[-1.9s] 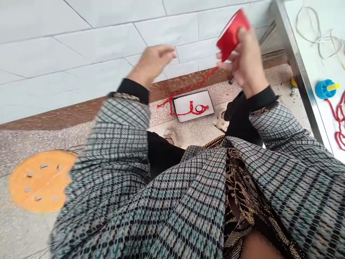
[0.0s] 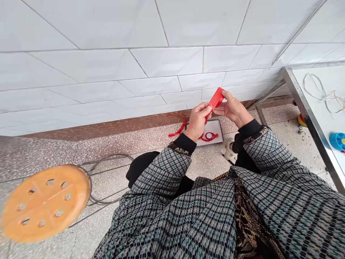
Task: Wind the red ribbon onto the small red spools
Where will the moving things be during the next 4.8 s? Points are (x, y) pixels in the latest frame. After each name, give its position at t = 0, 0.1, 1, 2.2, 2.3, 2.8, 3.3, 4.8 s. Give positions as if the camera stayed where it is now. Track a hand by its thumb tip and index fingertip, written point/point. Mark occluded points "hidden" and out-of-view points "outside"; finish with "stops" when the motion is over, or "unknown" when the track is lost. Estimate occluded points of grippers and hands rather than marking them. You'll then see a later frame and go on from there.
red ribbon spool: (217, 99) (218, 100) (220, 107) (220, 99) (221, 98) (225, 96) (223, 98) (215, 103)
loose red ribbon: (204, 135) (204, 135) (205, 135) (212, 122) (213, 123) (218, 125) (214, 127) (207, 132)
left hand: (215, 107)/(213, 112) (217, 107)/(213, 115) (222, 119)/(208, 123) (221, 105)/(212, 113) (222, 108)/(215, 114) (221, 119)/(220, 122) (216, 115)/(215, 119) (211, 112)/(205, 117)
right hand: (218, 88)/(217, 96) (219, 88)/(217, 96) (219, 93)/(213, 107) (218, 91)/(220, 91) (219, 90)/(221, 90) (229, 83)/(223, 91) (227, 84)/(219, 95) (220, 91)/(211, 99)

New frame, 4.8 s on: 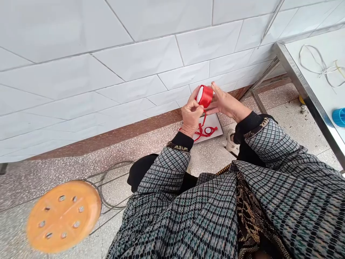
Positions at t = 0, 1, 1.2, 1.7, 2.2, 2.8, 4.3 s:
red ribbon spool: (205, 96) (212, 87) (214, 84) (257, 68) (234, 74) (219, 79) (221, 83)
loose red ribbon: (201, 128) (199, 132) (200, 125) (198, 121) (196, 117) (208, 119) (213, 120)
left hand: (202, 106)/(197, 112) (209, 104)/(207, 101) (213, 102)/(210, 108) unknown

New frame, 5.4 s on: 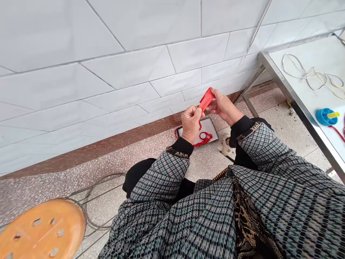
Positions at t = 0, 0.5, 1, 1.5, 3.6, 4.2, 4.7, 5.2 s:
red ribbon spool: (207, 99) (206, 101) (206, 105) (200, 102) (249, 67) (237, 71) (203, 81) (194, 90)
loose red ribbon: (201, 128) (203, 126) (203, 136) (202, 127) hidden hidden (202, 119) (195, 133)
left hand: (202, 107)/(198, 118) (204, 110)/(198, 118) (209, 113)/(199, 121) (201, 106)/(196, 117) unknown
right hand: (208, 84)/(208, 97) (207, 86)/(206, 101) (202, 85)/(203, 106) (194, 95)/(196, 97) (257, 60)/(249, 65) (239, 65)/(242, 60) (199, 87)/(204, 68) (189, 93)/(194, 78)

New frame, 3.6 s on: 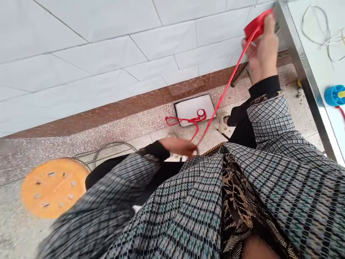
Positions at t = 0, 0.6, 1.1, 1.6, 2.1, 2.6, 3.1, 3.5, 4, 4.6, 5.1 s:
red ribbon spool: (258, 26) (241, 29) (195, 38) (185, 52) (192, 57) (191, 59) (194, 61) (195, 62) (198, 61) (194, 68) (195, 67)
loose red ribbon: hidden hidden (194, 90) (186, 106) (185, 103) (190, 109) (186, 98) (186, 97) (187, 101) (185, 103) (188, 107)
right hand: (269, 15)/(257, 22) (244, 18)/(249, 11) (189, 46)/(196, 18) (178, 55)/(185, 34) (182, 53)/(191, 47) (183, 62)/(193, 46) (187, 58)/(195, 51) (189, 56)/(194, 56) (196, 53)/(198, 54) (196, 57)/(195, 65) (198, 52)/(194, 65)

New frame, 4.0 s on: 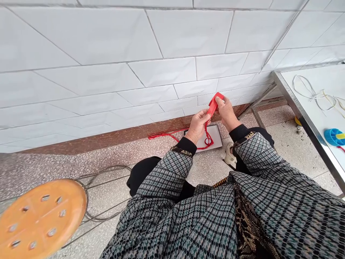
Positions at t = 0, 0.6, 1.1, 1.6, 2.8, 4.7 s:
red ribbon spool: (217, 101) (213, 106) (214, 106) (213, 108) (212, 105) hidden
left hand: (214, 114)/(211, 111) (211, 112)/(203, 121) (213, 114)/(207, 121) (212, 117)/(205, 122) (210, 112)/(206, 117) (206, 119)/(201, 115)
right hand: (216, 97)/(216, 97) (216, 99)/(215, 104) (217, 96)/(214, 105) (215, 95)/(211, 107) (208, 99)/(212, 98) unknown

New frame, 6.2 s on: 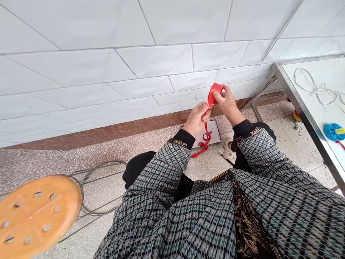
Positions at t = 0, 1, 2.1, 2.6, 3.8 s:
red ribbon spool: (216, 93) (222, 94) (216, 105) (214, 108) (215, 118)
loose red ribbon: (206, 134) (211, 132) (205, 140) (206, 139) (205, 143)
left hand: (212, 104)/(208, 108) (210, 115)/(210, 119) (211, 118)/(206, 120) (207, 114)/(206, 116) (215, 128)/(219, 110)
right hand: (211, 91)/(217, 86) (223, 88)/(222, 93) (215, 93)/(212, 105) (212, 95)/(209, 105) (210, 103)/(207, 121)

